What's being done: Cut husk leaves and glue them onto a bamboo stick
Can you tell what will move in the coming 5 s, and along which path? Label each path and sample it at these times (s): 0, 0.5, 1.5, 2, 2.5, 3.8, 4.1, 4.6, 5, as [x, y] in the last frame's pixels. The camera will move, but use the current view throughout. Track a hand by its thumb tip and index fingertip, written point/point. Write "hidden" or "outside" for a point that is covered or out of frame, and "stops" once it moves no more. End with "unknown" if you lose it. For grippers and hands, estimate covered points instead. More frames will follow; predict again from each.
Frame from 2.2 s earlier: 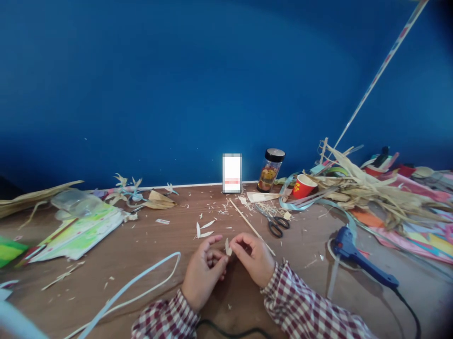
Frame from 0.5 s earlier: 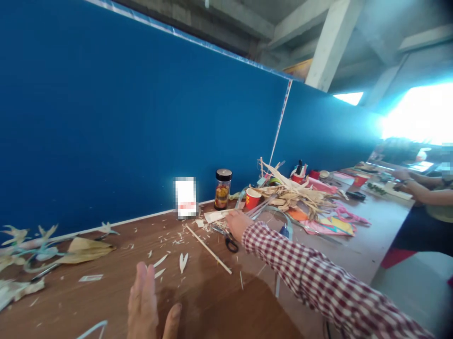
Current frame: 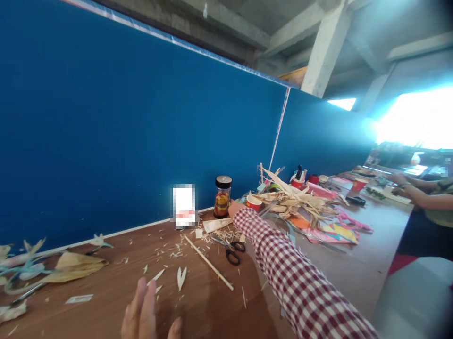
wide pale green corn husk: hidden hidden [239, 219] [166, 331] [163, 327] [180, 307] [174, 314] [178, 319] [184, 323]

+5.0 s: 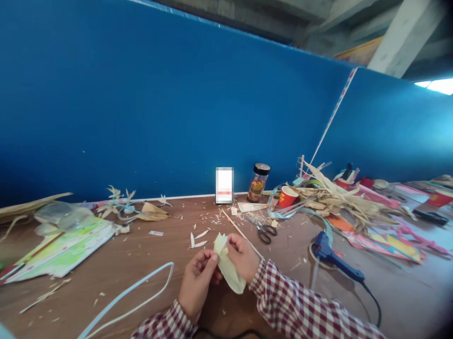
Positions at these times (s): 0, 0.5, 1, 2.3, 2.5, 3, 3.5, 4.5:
wide pale green corn husk: [228, 266] [229, 261] [231, 265] [228, 285] [236, 282] [253, 268] [221, 266] [222, 269]
left hand: [219, 255]/[219, 259] [224, 259]/[223, 264] [226, 261]/[225, 266] [204, 246]/[204, 250] [204, 244]/[204, 249] [202, 244]/[202, 240] [219, 255]/[220, 254] [223, 257]/[222, 254]
right hand: [221, 244]/[221, 250] [222, 239]/[225, 247] [224, 242]/[223, 248] [223, 278]/[230, 280] [237, 284]/[242, 284] [246, 257]/[251, 260] [221, 246]/[222, 254] [225, 258]/[229, 259]

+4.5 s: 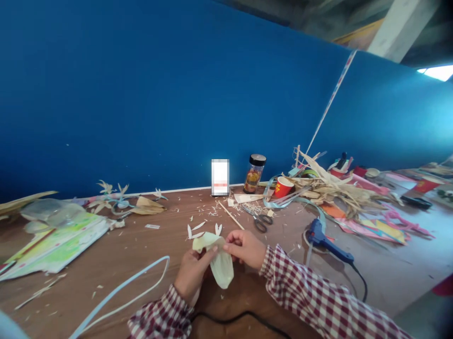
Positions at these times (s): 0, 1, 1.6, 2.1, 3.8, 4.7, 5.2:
wide pale green corn husk: [219, 257] [225, 253] [225, 255] [228, 257] hidden [272, 181] [272, 181]
left hand: [220, 246]/[219, 243] [221, 248]/[218, 253] [222, 249]/[218, 252] [225, 252]/[221, 254] [218, 245]/[219, 244] [217, 245]/[217, 246] [221, 249]/[224, 252]

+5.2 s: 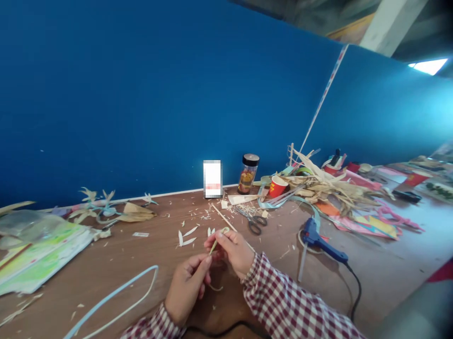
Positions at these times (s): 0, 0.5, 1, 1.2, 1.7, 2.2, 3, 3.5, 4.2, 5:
thin pale green husk strip: [211, 252] [208, 252] [210, 250] [214, 251] [219, 260] [221, 260] [220, 261] [222, 265] [222, 260] [222, 261]
left hand: [212, 258]/[217, 260] [209, 255]/[212, 254] [214, 260]/[213, 266] [216, 258]/[216, 272] [224, 269]/[225, 281] [223, 268]/[222, 269] [225, 274]/[220, 277] [226, 283]/[226, 292] [222, 269]/[223, 275] [224, 274]/[224, 284]
right hand: [218, 232]/[210, 241] [255, 204]/[248, 214] [212, 248]/[200, 250] [217, 237]/[207, 246] [217, 241]/[218, 249] [218, 243]/[228, 248] [217, 242]/[227, 249] [222, 236]/[230, 244] stops

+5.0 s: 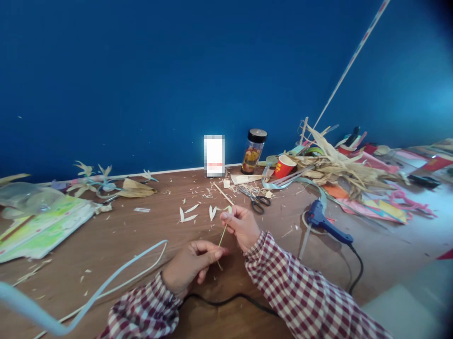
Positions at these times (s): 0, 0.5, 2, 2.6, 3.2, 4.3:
thin pale green husk strip: [222, 237] [224, 232] [212, 222] [210, 235] [208, 245] [209, 229]
left hand: [223, 250]/[223, 258] [224, 249]/[224, 249] [206, 231]/[205, 235] [210, 236]/[213, 249] [209, 241]/[213, 244] [205, 237]/[205, 237]
right hand: [221, 213]/[231, 221] [227, 207]/[237, 215] [272, 179]/[267, 180] [216, 229]/[212, 230] [215, 228]/[213, 233] [221, 222]/[220, 224]

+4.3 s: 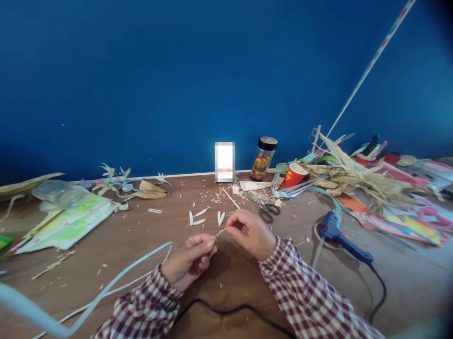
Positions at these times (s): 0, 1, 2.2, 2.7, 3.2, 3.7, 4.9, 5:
left hand: [214, 242]/[213, 242] [217, 241]/[215, 235] [217, 245]/[221, 238] [216, 239]/[217, 234] [216, 240]/[217, 241] [215, 239]/[219, 235] [215, 238]/[218, 241] [215, 239]/[218, 241]
right hand: [230, 228]/[229, 230] [219, 234]/[217, 239] [220, 235]/[221, 240] [219, 232]/[221, 238] [217, 237]/[220, 242] [217, 235]/[221, 242] [222, 232]/[219, 236] [222, 230]/[217, 232]

